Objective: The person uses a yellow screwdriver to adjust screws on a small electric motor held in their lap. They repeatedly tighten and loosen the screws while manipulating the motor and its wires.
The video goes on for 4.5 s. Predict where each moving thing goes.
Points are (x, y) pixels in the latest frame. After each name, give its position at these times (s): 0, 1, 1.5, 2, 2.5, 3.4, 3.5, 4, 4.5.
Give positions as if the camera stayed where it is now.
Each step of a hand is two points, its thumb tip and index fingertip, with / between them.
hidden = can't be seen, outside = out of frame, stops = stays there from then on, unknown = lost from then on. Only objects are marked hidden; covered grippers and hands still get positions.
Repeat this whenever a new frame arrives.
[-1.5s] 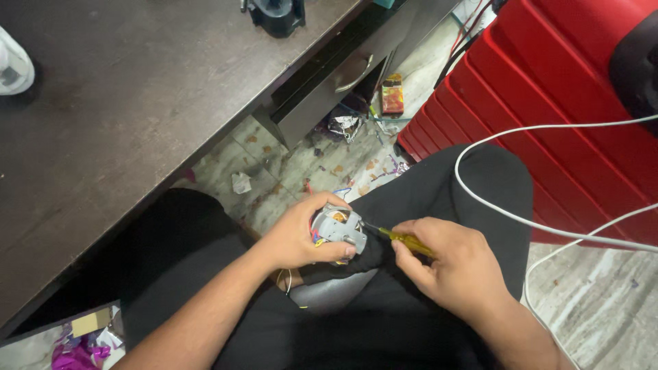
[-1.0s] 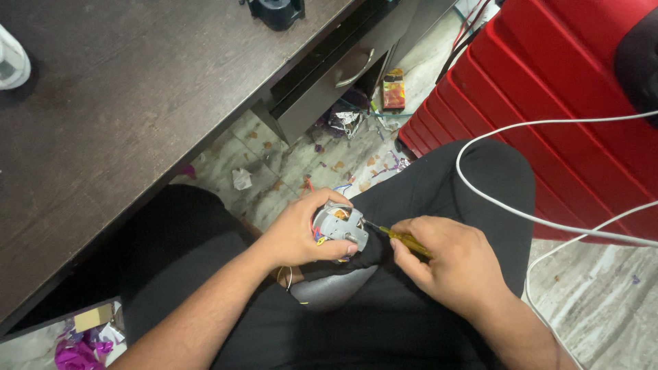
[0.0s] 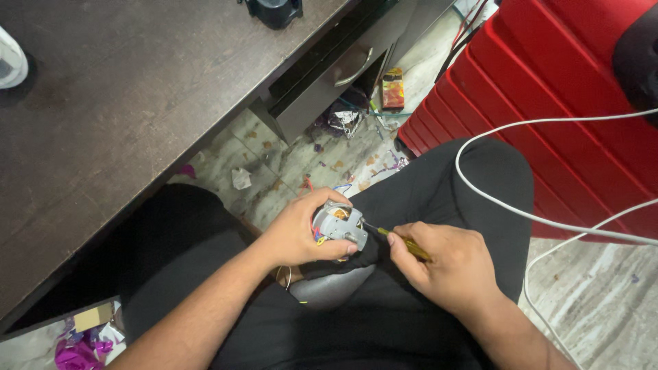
small grey electric motor with wires: (339, 228) (340, 229) (339, 228) (339, 229) (337, 227) (317, 180) (328, 181) (321, 196) (315, 207)
yellow screwdriver: (406, 243) (403, 243) (400, 236) (402, 234) (401, 238) (361, 152) (365, 155) (352, 162) (324, 165)
left hand: (351, 252)/(346, 210) (351, 253)/(347, 210) (351, 253)/(346, 209) (350, 253)/(346, 209) (348, 244)/(342, 210) (307, 218)/(304, 154) (325, 229)/(308, 154) (323, 215)/(301, 177) (297, 191)/(312, 178)
right hand: (390, 239)/(398, 235) (390, 240)/(398, 239) (396, 247)/(403, 231) (396, 245)/(404, 228) (389, 243)/(394, 235) (307, 217)/(343, 158) (313, 220)/(346, 164) (314, 235)/(332, 184) (321, 239)/(319, 197)

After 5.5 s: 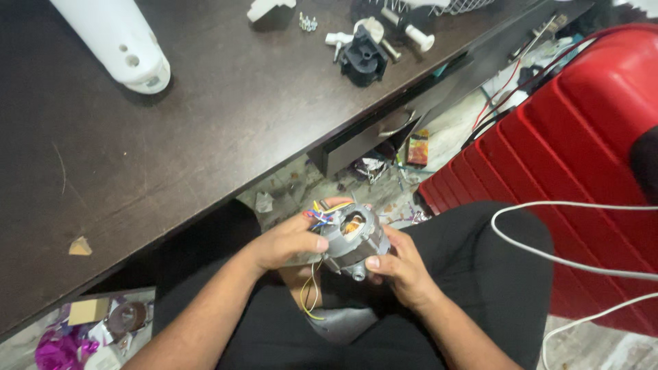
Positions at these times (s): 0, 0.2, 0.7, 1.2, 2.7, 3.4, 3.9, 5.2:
small grey electric motor with wires: (352, 238) (350, 235) (347, 235) (333, 224) (346, 244) (347, 246) (348, 248) (261, 205)
yellow screwdriver: hidden hidden hidden (379, 230) (421, 251) (402, 281) (385, 275) (509, 197)
left hand: (325, 245)/(353, 207) (343, 261)/(355, 216) (345, 255)/(363, 215) (347, 244)/(337, 208) (350, 277)/(349, 220) (348, 276)/(349, 223) (349, 276)/(351, 221) (278, 225)/(259, 207)
right hand: (373, 259)/(355, 236) (375, 257)/(354, 236) (360, 257)/(350, 244) (354, 243)/(367, 216) (414, 247)/(421, 236) (393, 286)/(395, 275) (394, 294)/(392, 283) (478, 216)/(476, 193)

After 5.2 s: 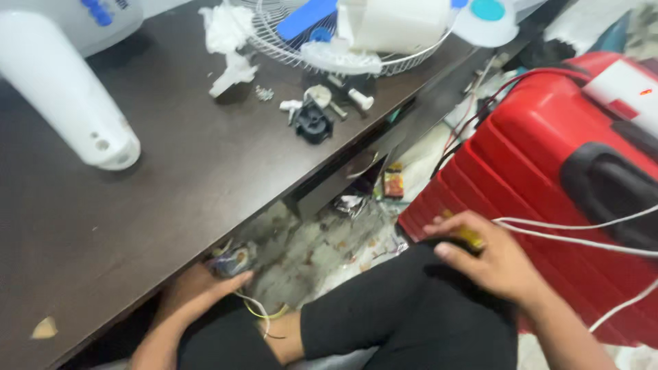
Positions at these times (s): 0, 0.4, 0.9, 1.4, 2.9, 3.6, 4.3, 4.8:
small grey electric motor with wires: (232, 260) (226, 256) (229, 250) (273, 273) (312, 304) stops
yellow screwdriver: (463, 232) (465, 214) (444, 226) (438, 257) (362, 324) stops
left hand: (250, 280)/(231, 261) (229, 258)/(211, 258) (215, 244)/(189, 231) (292, 300)/(268, 250) (315, 337)/(313, 277) stops
right hand: (437, 253)/(434, 231) (510, 212)/(457, 209) (504, 218)/(446, 203) (518, 317)/(414, 228) (352, 332)/(369, 319) (352, 339)/(363, 328) stops

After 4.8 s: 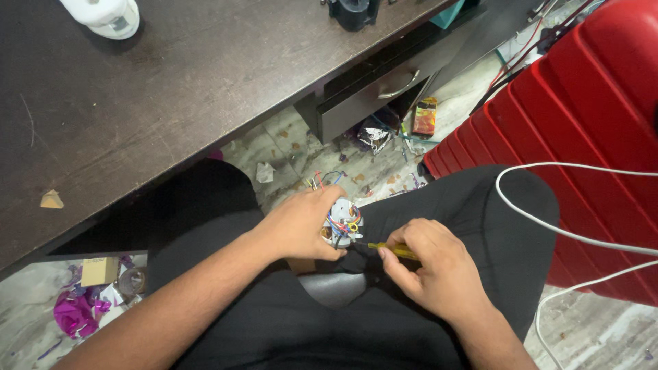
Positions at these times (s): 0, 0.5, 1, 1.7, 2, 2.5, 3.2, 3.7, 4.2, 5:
small grey electric motor with wires: (342, 223) (343, 223) (344, 223) (348, 226) (345, 226) (306, 204) (314, 226) (319, 224) (331, 251) (354, 250)
yellow screwdriver: (395, 250) (396, 249) (398, 251) (399, 257) (400, 257) (417, 210) (366, 230) (365, 225) (377, 219) (398, 209)
left hand: (341, 254)/(343, 201) (342, 254)/(343, 200) (341, 254)/(344, 200) (341, 255)/(345, 204) (342, 255)/(344, 202) (312, 206)/(316, 181) (289, 202)/(320, 203) (297, 208)/(322, 203) (333, 284)/(338, 214) (275, 220)/(277, 203)
right hand: (383, 255)/(396, 245) (383, 254)/(396, 245) (380, 252)/(394, 249) (376, 250)/(392, 253) (379, 242)/(393, 251) (405, 237)/(402, 210) (349, 265)/(354, 248) (352, 257)/(360, 249) (342, 294)/(331, 230) (336, 276)/(375, 213)

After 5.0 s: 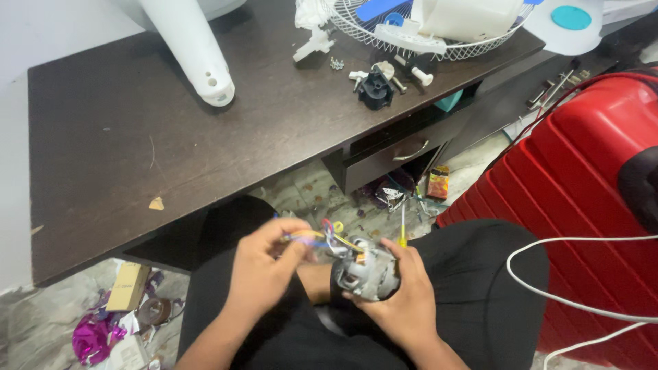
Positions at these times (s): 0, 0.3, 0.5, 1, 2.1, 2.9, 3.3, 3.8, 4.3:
small grey electric motor with wires: (367, 270) (359, 275) (359, 276) (393, 258) (476, 207) (329, 227) (329, 229) (345, 237) (367, 234)
yellow screwdriver: (403, 239) (394, 247) (396, 250) (442, 247) (518, 213) (375, 218) (379, 221) (372, 207) hidden
left hand: (307, 241)/(309, 229) (282, 234)/(282, 210) (289, 231)/(278, 202) (348, 304)/(335, 277) (325, 266)/(311, 219) (299, 214)/(336, 216) (315, 232)/(337, 222) (356, 274)/(331, 211) (324, 219)/(331, 201)
right hand: (352, 294)/(385, 242) (352, 296)/(375, 246) (360, 295)/(375, 249) (393, 274)/(417, 239) (433, 223)/(494, 209) (341, 256)/(356, 209) (365, 248)/(359, 211) (349, 247)/(348, 233) (383, 238)/(363, 226)

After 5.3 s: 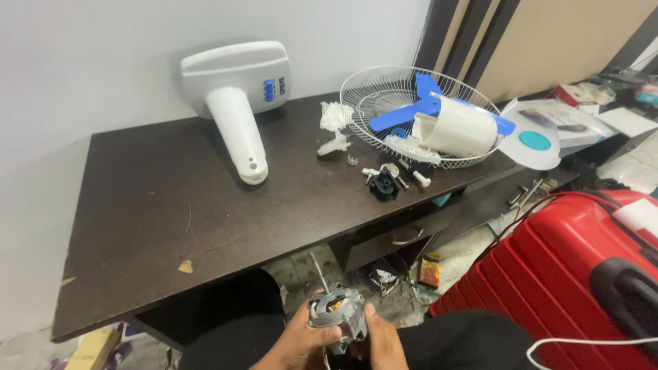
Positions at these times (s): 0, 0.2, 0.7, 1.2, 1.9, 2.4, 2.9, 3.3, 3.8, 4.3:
small grey electric motor with wires: (338, 314) (333, 311) (348, 329) (327, 322) (332, 318) (330, 319) (312, 304) (302, 301) (309, 308) (329, 312)
yellow screwdriver: hidden (381, 300) (398, 285) (328, 204) stops
left hand: (338, 329)/(341, 298) (328, 317)/(337, 290) (329, 313)/(354, 306) (310, 297)/(341, 302) (313, 297)/(346, 302) (309, 297)/(344, 299) (286, 285)/(329, 286) (272, 286)/(322, 285) (279, 290)/(329, 285) (302, 291)/(341, 297)
right hand: (372, 309)/(350, 322) (370, 317)/(363, 304) (396, 290)/(404, 279) (329, 207)/(338, 202) (371, 262)/(362, 259) (347, 272)/(340, 282) (335, 330)/(338, 327) (331, 330)/(333, 320) (364, 243)/(380, 256) (321, 163)/(332, 135)

